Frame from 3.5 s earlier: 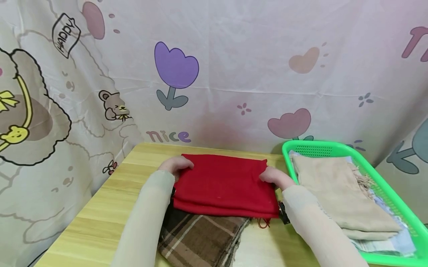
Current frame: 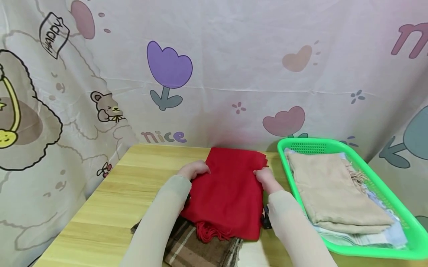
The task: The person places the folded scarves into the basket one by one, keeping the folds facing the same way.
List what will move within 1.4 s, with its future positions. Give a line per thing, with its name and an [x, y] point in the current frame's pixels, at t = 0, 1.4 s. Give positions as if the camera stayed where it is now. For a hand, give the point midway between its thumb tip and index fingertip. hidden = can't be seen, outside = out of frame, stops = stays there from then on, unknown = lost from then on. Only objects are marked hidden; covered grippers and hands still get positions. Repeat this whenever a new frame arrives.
red scarf: [229, 193] [249, 162]
left hand: [205, 175] [223, 137]
right hand: [253, 172] [271, 133]

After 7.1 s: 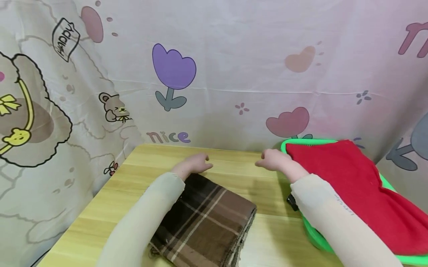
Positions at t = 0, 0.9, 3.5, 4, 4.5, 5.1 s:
brown plaid scarf: [199, 220] [199, 218] [233, 190] [232, 185] [232, 183] [229, 183]
left hand: [207, 163] [183, 191] [199, 173] [198, 191] [208, 174] [204, 172]
right hand: [258, 166] [243, 205] [253, 191] [248, 192] [256, 172] [246, 177]

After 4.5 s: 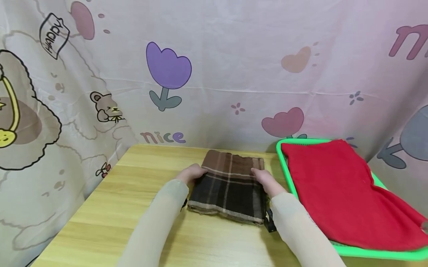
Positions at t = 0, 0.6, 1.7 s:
right hand: [252, 172] [242, 177] unknown

